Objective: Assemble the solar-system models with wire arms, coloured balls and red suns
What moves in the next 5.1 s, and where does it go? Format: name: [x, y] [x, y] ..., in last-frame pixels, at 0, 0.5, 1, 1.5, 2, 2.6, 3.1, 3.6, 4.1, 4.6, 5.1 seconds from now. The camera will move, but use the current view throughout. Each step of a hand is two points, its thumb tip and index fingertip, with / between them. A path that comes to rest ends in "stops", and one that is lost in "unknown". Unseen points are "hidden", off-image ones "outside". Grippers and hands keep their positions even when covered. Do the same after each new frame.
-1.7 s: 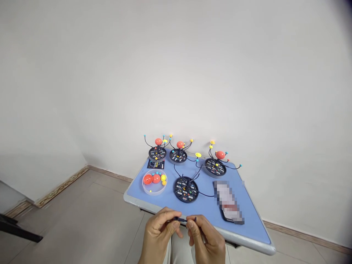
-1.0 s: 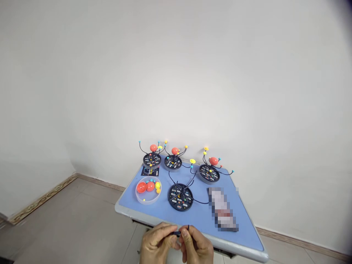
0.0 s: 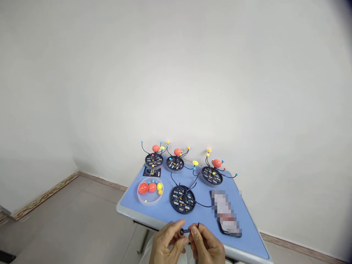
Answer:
short black wire arm: [189, 230] [187, 223] [186, 204] [193, 189] [198, 179] [192, 181] [190, 188] [189, 188] [189, 190] [189, 190] [191, 191]
left hand: [184, 236]/[186, 223] [182, 225]/[185, 228] [179, 205]/[184, 204] [187, 189]/[189, 189] [194, 178]/[198, 180] [188, 180]/[192, 181] [183, 186]/[189, 184] [182, 188]/[188, 188] [184, 190]/[188, 192] [183, 192]/[188, 190] [159, 170]/[161, 171]
right hand: [193, 225]/[188, 237] [190, 218]/[186, 227] [189, 209]/[186, 205] [204, 182]/[201, 174] [204, 176]/[201, 179] [196, 181]/[193, 184] [195, 189]/[191, 193] [195, 190]/[191, 194] [194, 191]/[190, 194] [193, 191]/[190, 192] [195, 188]/[191, 189]

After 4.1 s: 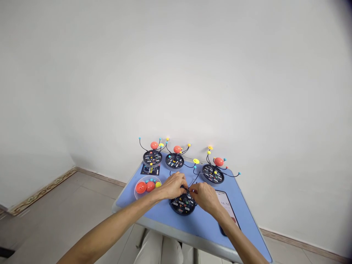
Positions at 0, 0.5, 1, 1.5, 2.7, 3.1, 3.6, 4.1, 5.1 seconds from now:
yellow ringed planet ball: [158, 184] [158, 184] [158, 184] hidden hidden [153, 174] [180, 223] [178, 234] [183, 213]
left hand: [184, 190]/[188, 192] [183, 191]/[188, 190] [157, 170]/[160, 170] [146, 200]/[140, 180] [144, 204]/[142, 197] [144, 200]/[144, 190] [169, 231]/[171, 215] [177, 237]/[181, 227] [169, 203]/[169, 193]
right hand: [194, 191]/[190, 194] [194, 191]/[191, 192] [196, 191]/[192, 191] [154, 185]/[150, 190] [150, 189]/[151, 182] [153, 177]/[154, 178] [186, 227]/[177, 221] [180, 241]/[173, 226] [184, 212]/[179, 209]

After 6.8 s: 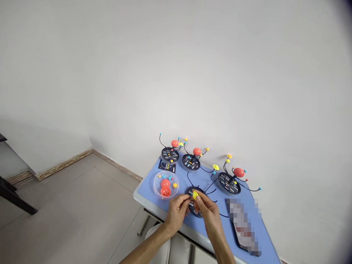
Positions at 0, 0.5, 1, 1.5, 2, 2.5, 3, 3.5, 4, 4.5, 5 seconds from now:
orange-yellow planet ball: [175, 185] [175, 185] [175, 185] [175, 185] [175, 185] [175, 185] [175, 185] [175, 185] [175, 185] [182, 195] [191, 208]
left hand: [190, 199]/[193, 201] [190, 200]/[193, 204] [191, 199]/[193, 206] [191, 198]/[193, 207] [192, 198]/[193, 208] [191, 198]/[191, 210] [192, 199]/[193, 203] [184, 201]/[184, 194] [165, 199]/[167, 194] [159, 198]/[161, 195] [158, 197]/[160, 194]
right hand: [197, 195]/[191, 192] [192, 195]/[189, 192] [192, 199]/[185, 194] [196, 199]/[189, 205] [195, 198]/[193, 204] [192, 199]/[192, 203] [193, 201]/[194, 198] [205, 227]/[201, 223] [179, 220]/[175, 223] [164, 188]/[165, 186] [168, 191]/[165, 190]

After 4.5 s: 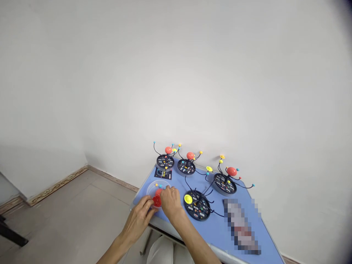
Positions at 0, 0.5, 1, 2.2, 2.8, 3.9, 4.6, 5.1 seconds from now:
orange-yellow planet ball: [178, 201] [186, 213] [196, 229] [222, 225] [223, 215] [215, 208] [213, 210] [212, 211]
left hand: [155, 206]/[157, 203] [154, 205]/[156, 202] [166, 231]/[171, 223] [210, 222]/[210, 214] [213, 213]/[216, 213] [211, 211]/[214, 222] [214, 209]/[219, 217] [213, 209]/[218, 216]
right hand: [160, 196]/[161, 194] [164, 198]/[161, 198] [202, 226]/[192, 224] [225, 227]/[218, 221] [224, 216]/[219, 212] [215, 207]/[210, 205] [218, 209]/[206, 209] [219, 211]/[210, 217]

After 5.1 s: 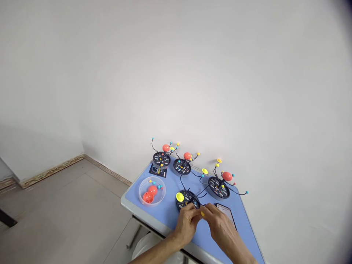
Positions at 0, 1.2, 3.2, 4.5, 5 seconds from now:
small teal planet ball: hidden hidden hidden [161, 219] [180, 229]
clear plastic bowl: [152, 191] [152, 191] [152, 191] [146, 196] [146, 191]
left hand: [204, 211]/[208, 219] [201, 209]/[203, 219] [145, 212]/[146, 210] [139, 206]/[136, 208] [135, 200]/[142, 191]
right hand: [210, 214]/[200, 219] [209, 214]/[200, 214] [163, 234]/[161, 238] [159, 221]/[163, 221] unknown

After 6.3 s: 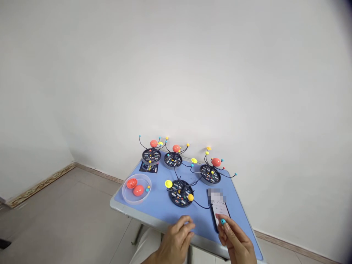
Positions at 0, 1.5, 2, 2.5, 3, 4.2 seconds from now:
small teal planet ball: [223, 221] [214, 204] [213, 206] hidden hidden [205, 205]
left hand: [190, 231]/[198, 225] [211, 206]/[215, 213] [212, 205]/[214, 217] [211, 204]/[214, 215] [209, 204]/[213, 214] [179, 211]/[184, 199]
right hand: [225, 223]/[219, 216] [213, 203]/[208, 202] [217, 205]/[206, 205] [214, 202]/[208, 211] [212, 201]/[210, 209] [203, 203]/[205, 209]

